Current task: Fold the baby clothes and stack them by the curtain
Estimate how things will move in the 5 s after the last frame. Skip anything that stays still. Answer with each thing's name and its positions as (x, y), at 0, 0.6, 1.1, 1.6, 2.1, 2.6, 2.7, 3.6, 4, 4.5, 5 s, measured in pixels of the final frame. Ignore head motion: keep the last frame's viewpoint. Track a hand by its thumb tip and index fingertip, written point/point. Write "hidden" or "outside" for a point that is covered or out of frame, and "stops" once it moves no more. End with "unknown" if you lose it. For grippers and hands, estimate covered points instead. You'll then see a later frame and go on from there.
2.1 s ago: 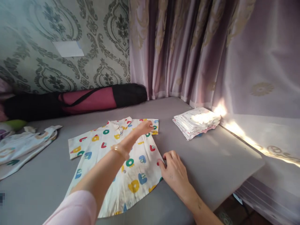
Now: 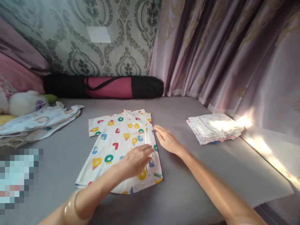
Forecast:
left hand: (150, 156)/(155, 150) (155, 181)/(160, 164) (151, 180)/(157, 168) (147, 171)/(152, 165) (124, 147)/(128, 145) (121, 145)/(124, 145) (120, 145)/(123, 145) (114, 142)/(117, 144) (115, 144)/(117, 144) (100, 150)/(101, 151) (91, 162)/(88, 169)
right hand: (157, 134)/(151, 129) (139, 119)/(143, 114) (136, 120)/(138, 114) (132, 125)/(132, 118) (138, 114)/(142, 110) (132, 115)/(135, 110) (130, 117)/(134, 112) (119, 113)/(123, 110) (143, 140)/(143, 129) (144, 164)/(143, 147) (119, 144)/(115, 140)

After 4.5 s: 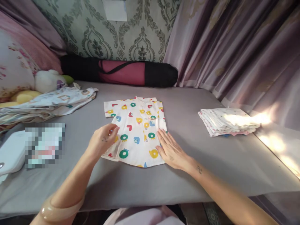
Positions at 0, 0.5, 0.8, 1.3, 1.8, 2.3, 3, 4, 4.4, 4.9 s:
white baby shirt with colorful letters: (137, 130) (137, 130) (138, 132) (140, 131) (147, 131) stops
left hand: (118, 129)/(118, 130) (110, 139)/(107, 144) (108, 141)/(106, 148) (111, 140)/(112, 144) (129, 141)/(128, 143) (130, 144)/(133, 138) (132, 151)/(138, 140) (116, 139)/(119, 135) (110, 139)/(115, 135) (108, 139)/(112, 134)
right hand: (157, 146)/(156, 131) (135, 126)/(131, 123) (103, 123)/(105, 122) (114, 111)/(113, 105) (144, 117)/(145, 110) (136, 108)/(136, 103) (128, 105)/(130, 101) (126, 113)/(130, 106) (123, 121)/(126, 112) (116, 137)/(121, 125)

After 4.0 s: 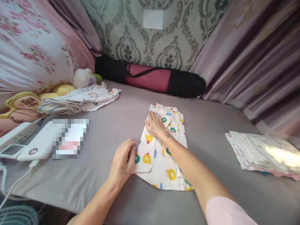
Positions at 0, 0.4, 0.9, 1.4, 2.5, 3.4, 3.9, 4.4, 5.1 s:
white baby shirt with colorful letters: (164, 145) (164, 145) (164, 145) (164, 145) (164, 145) (168, 136) (166, 131) stops
left hand: (135, 148)/(137, 144) (129, 147)/(133, 143) (127, 146)/(130, 141) (129, 147)/(132, 140) (141, 176)/(149, 174) (148, 149)/(148, 148) (150, 138)/(146, 131) (146, 141)/(146, 130) (161, 156)/(168, 145)
right hand: (146, 120)/(149, 113) (141, 129)/(145, 119) (133, 145)/(139, 132) (135, 171)/(139, 150) (188, 191)/(178, 179) (194, 161)/(185, 158) (187, 151)/(187, 137) (187, 148)/(185, 138) (173, 159)/(168, 144)

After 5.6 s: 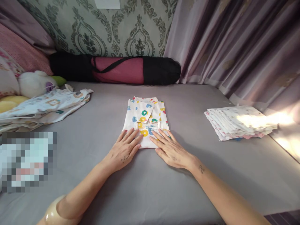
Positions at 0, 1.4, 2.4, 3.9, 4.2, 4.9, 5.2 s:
white baby shirt with colorful letters: (146, 122) (146, 122) (146, 122) (147, 123) (149, 148) (148, 134) (148, 133)
left hand: (140, 147)/(145, 136) (117, 133)/(122, 126) (138, 150)/(141, 137) (123, 141)/(131, 136) (118, 166)/(117, 172) (131, 122)/(127, 119) (129, 126)/(132, 123)
right hand: (156, 150)/(149, 137) (140, 146)/(131, 137) (149, 145)/(144, 132) (178, 139)/(161, 133) (186, 166)/(175, 168) (168, 123)/(168, 118) (168, 129)/(163, 124)

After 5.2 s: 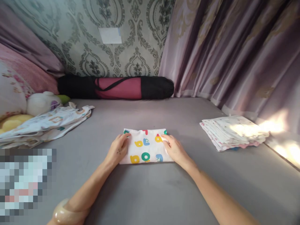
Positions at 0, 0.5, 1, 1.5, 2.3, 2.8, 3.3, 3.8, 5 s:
left hand: (128, 140)/(130, 136) (128, 140)/(130, 136) (140, 140)/(140, 133) (143, 142)/(140, 132) (132, 143)/(129, 134) (131, 145)/(129, 135) (133, 147)/(133, 136) (133, 135)/(134, 130) (122, 154)/(126, 148)
right hand: (165, 141)/(161, 136) (167, 144)/(166, 137) (147, 141)/(144, 131) (147, 142)/(147, 132) (151, 139)/(154, 130) (141, 140)/(142, 130) (145, 141)/(147, 129) (160, 134)/(158, 132) (178, 156)/(165, 153)

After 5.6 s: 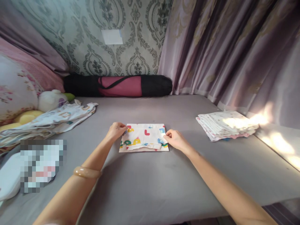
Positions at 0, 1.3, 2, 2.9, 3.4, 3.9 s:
white baby shirt with colorful letters: (145, 137) (144, 138) (144, 138) (144, 138) (145, 140) (155, 136)
left hand: (128, 128)/(127, 130) (141, 132)/(143, 127) (139, 134)/(139, 126) (129, 133)/(124, 132) (134, 131)/(129, 135) (150, 121)/(139, 113)
right hand: (164, 136)/(166, 138) (146, 134)/(145, 126) (151, 134)/(153, 125) (170, 135)/(169, 137) (162, 137)/(165, 138) (176, 133)/(176, 129)

